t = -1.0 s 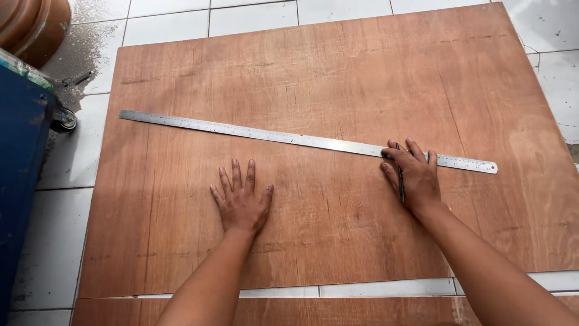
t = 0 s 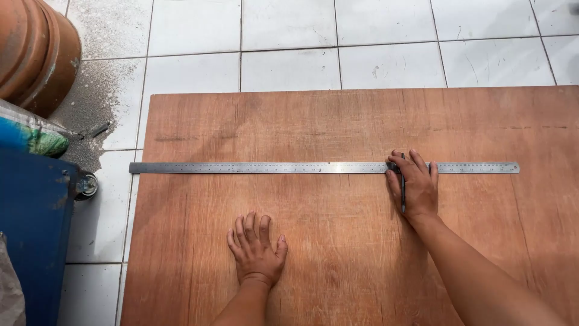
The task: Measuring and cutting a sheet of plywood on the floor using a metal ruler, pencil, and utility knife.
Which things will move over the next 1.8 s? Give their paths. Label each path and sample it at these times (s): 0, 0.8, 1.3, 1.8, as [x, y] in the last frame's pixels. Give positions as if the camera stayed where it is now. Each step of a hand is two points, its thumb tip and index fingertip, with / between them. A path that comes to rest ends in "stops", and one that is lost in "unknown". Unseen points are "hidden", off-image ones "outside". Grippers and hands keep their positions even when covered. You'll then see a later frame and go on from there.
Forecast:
long metal ruler: [326, 168] [323, 168] [315, 145] [321, 140]
black pencil: [403, 184] [393, 181] [413, 162] [408, 159]
left hand: [281, 239]/[264, 217] [278, 240]/[260, 215] [170, 137]/[136, 147] [147, 132]/[128, 145]
right hand: [387, 172]/[390, 161] [375, 173]/[385, 159] [390, 153]/[415, 141] [398, 147]/[409, 139]

